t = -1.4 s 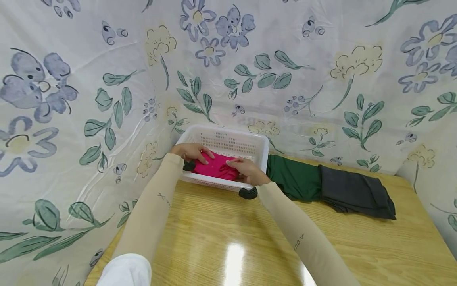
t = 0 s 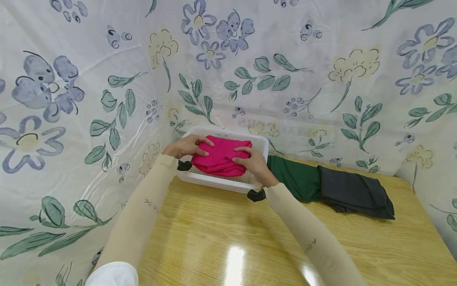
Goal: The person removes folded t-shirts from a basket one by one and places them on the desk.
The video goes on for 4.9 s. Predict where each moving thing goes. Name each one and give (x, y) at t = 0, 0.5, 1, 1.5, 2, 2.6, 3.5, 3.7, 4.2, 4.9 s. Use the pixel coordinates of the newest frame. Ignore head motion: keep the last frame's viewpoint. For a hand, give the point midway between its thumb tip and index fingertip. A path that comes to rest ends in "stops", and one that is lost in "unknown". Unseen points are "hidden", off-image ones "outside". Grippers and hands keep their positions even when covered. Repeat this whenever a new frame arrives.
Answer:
folded bright pink t-shirt: (222, 156) (229, 154) (239, 154) (252, 157) (263, 162) (278, 169) (299, 184) (303, 188) (312, 196) (319, 210)
left hand: (200, 151) (207, 148) (216, 148) (228, 152) (239, 157) (252, 164) (271, 179) (276, 183) (284, 191) (290, 204)
right hand: (222, 154) (230, 152) (240, 152) (254, 155) (267, 160) (281, 168) (301, 184) (307, 188) (315, 196) (321, 209)

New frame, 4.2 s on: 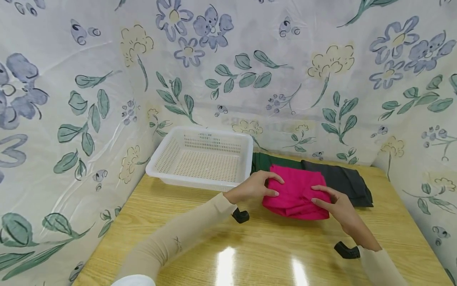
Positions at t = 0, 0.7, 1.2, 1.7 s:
folded bright pink t-shirt: (296, 191) (303, 205) (303, 215) (302, 216)
left hand: (269, 188) (275, 200) (274, 210) (272, 212)
right hand: (299, 191) (305, 203) (304, 213) (304, 214)

